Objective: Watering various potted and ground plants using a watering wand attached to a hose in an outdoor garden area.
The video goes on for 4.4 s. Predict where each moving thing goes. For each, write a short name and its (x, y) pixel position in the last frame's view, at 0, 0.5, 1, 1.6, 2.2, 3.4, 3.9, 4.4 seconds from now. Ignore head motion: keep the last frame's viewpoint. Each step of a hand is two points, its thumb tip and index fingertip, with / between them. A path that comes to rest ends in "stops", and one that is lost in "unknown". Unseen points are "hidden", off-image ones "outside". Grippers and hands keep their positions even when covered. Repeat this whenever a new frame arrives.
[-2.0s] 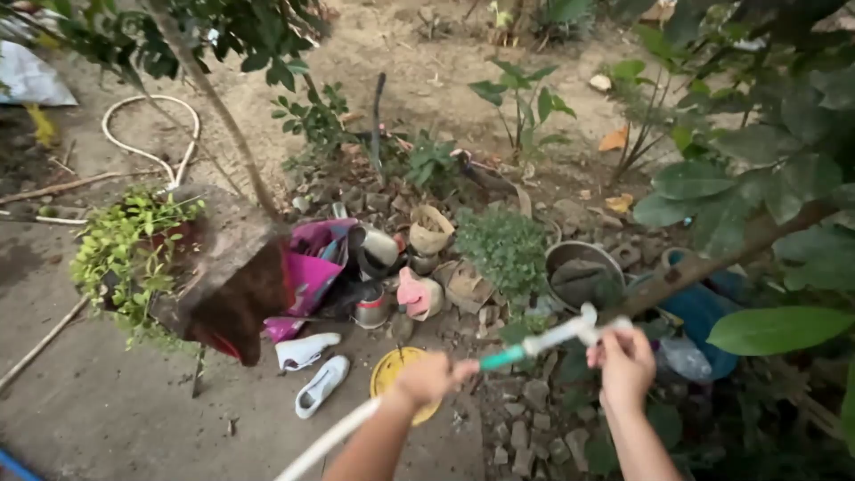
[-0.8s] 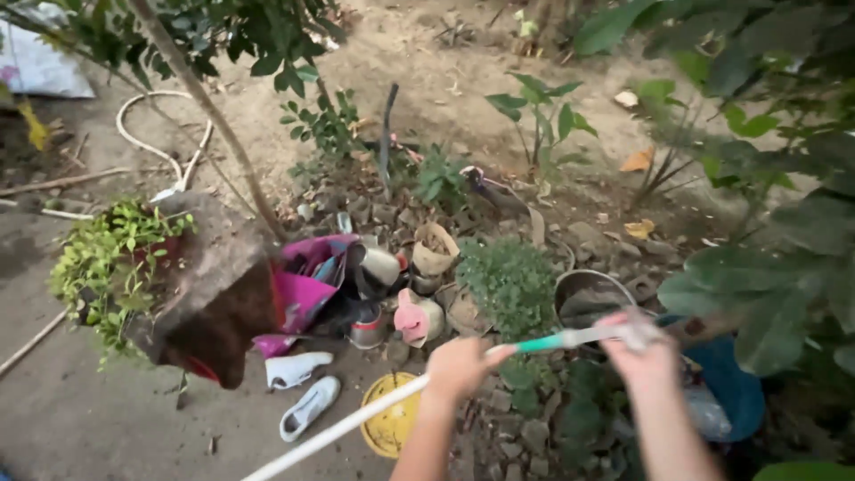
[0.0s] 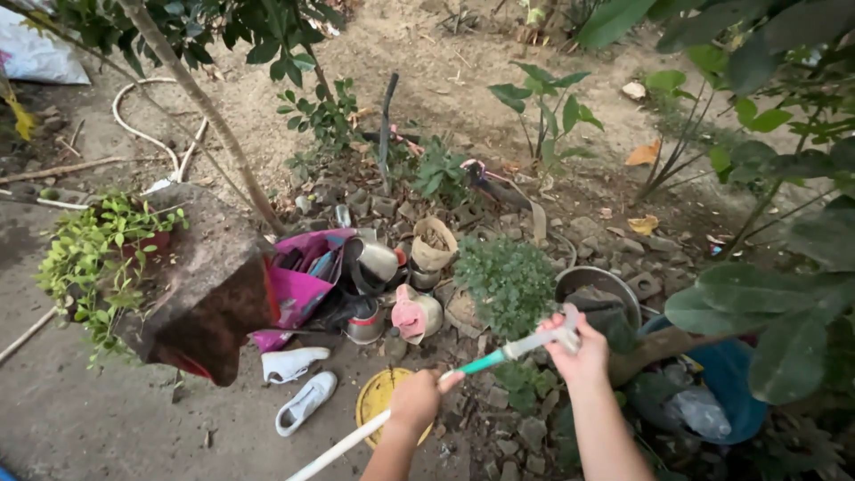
white hose with green and clear watering wand: (506, 353) (520, 283) (593, 229) (516, 300) (503, 287) (483, 279) stops
left hand: (464, 373)/(439, 397) (472, 294)/(450, 318) (541, 230)/(509, 261) (489, 319)/(471, 342) (480, 306)/(468, 333) (460, 296)/(445, 319) unknown
right hand: (579, 312)/(567, 309) (588, 255)/(580, 245) (709, 216)/(675, 204) (562, 262)/(547, 259) (539, 244)/(526, 245) (522, 240)/(510, 240) (528, 232)/(519, 230) (526, 241)/(512, 236)

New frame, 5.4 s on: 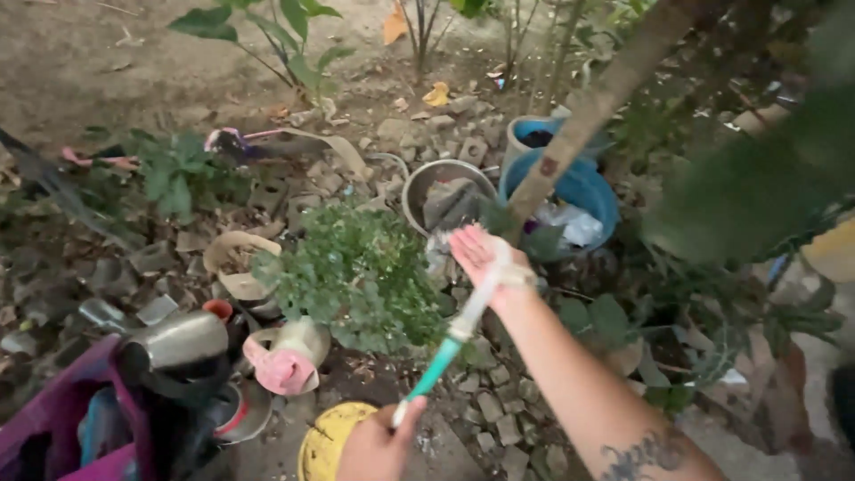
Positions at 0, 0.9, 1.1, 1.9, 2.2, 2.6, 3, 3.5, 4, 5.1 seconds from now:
white hose with green and clear watering wand: (456, 338) (653, 418) (635, 409) (709, 470) (687, 478) outside (674, 472) outside outside outside
left hand: (420, 399)/(416, 435) outside (616, 479)/outside outside outside outside outside outside outside outside
right hand: (474, 231)/(465, 231) (668, 289)/(633, 279) (711, 310)/(670, 300) (758, 382)/(752, 385) (729, 390)/(726, 391) (717, 404)/(703, 411) (715, 383)/(707, 383) (728, 398)/(724, 406) (735, 404)/(724, 405) (780, 435)/(771, 441)

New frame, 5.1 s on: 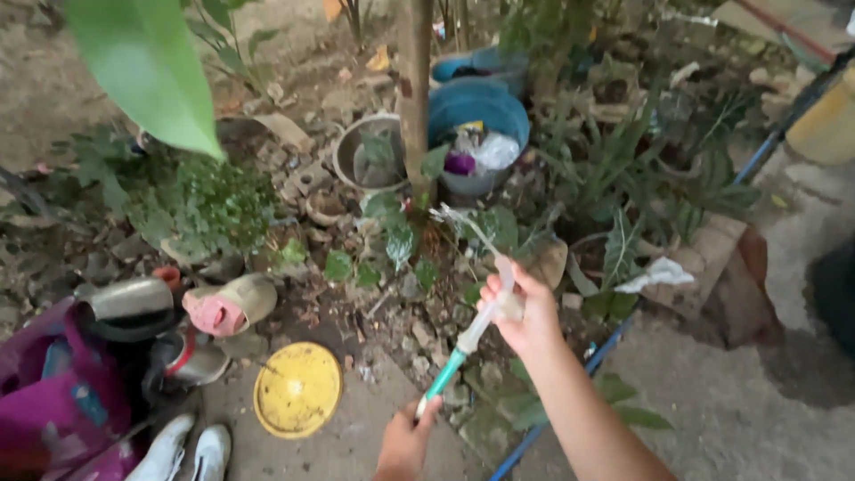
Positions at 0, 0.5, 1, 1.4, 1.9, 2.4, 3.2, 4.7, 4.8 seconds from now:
white hose with green and clear watering wand: (462, 350) (467, 348) (471, 354) (479, 364) (499, 374) (498, 380) (510, 372) (708, 160) (766, 104)
left hand: (436, 401)/(433, 416) (440, 398)/(440, 416) (444, 403)/(441, 420) (452, 412)/(448, 430) (464, 414)/(458, 434) (462, 418)/(454, 437) (465, 411)/(454, 431) (694, 187)/(685, 222) (761, 127)/(758, 162)
right hand: (513, 265)/(507, 273) (516, 264)/(508, 268) (525, 272)/(513, 275) (528, 279)/(523, 287) (564, 301)/(557, 302) (571, 312)/(563, 315) (592, 307)/(583, 310) (728, 123)/(719, 115) (777, 77)/(787, 63)

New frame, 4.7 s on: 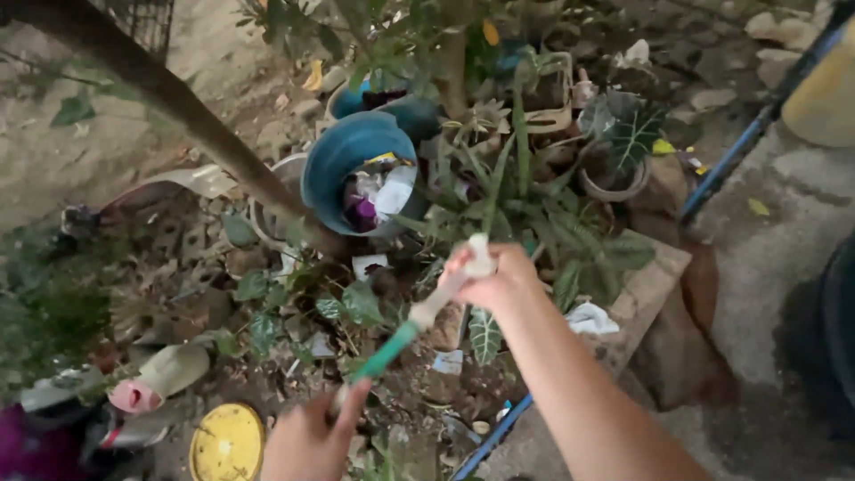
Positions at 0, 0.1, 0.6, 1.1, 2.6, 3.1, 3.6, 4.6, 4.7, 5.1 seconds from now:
white hose with green and clear watering wand: (414, 325) (459, 262) (550, 272) (547, 327) (561, 350) (647, 353) (655, 352) (597, 242) (604, 251) (665, 279)
left hand: (365, 382)/(337, 438) (416, 318)/(404, 370) (540, 342)/(533, 366) unknown
right hand: (473, 251)/(465, 239) (518, 194)/(514, 183) (561, 170)/(544, 168) (490, 246)/(482, 252) (540, 326)/(528, 329) (556, 329)/(540, 339) (569, 316)/(555, 319) (590, 226)/(578, 238) (594, 225)/(579, 234) (637, 206)/(623, 227)

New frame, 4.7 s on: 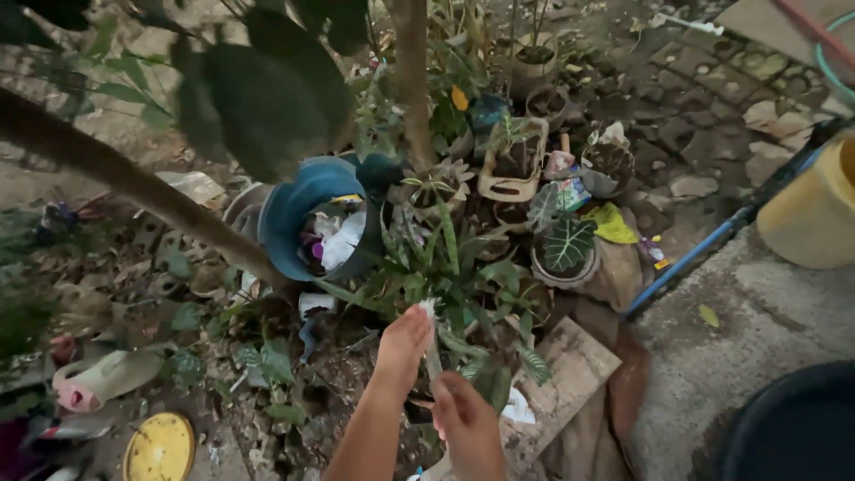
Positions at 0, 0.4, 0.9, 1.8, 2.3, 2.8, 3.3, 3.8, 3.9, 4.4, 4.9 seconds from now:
white hose with green and clear watering wand: (442, 414) outside outside outside outside outside outside outside outside outside outside
left hand: (400, 315)/(419, 314) (396, 340)/(409, 329) outside outside outside outside outside outside outside outside outside
right hand: (438, 386)/(430, 386) (441, 408)/(425, 424) (445, 426)/(440, 444) outside outside outside outside outside outside outside outside

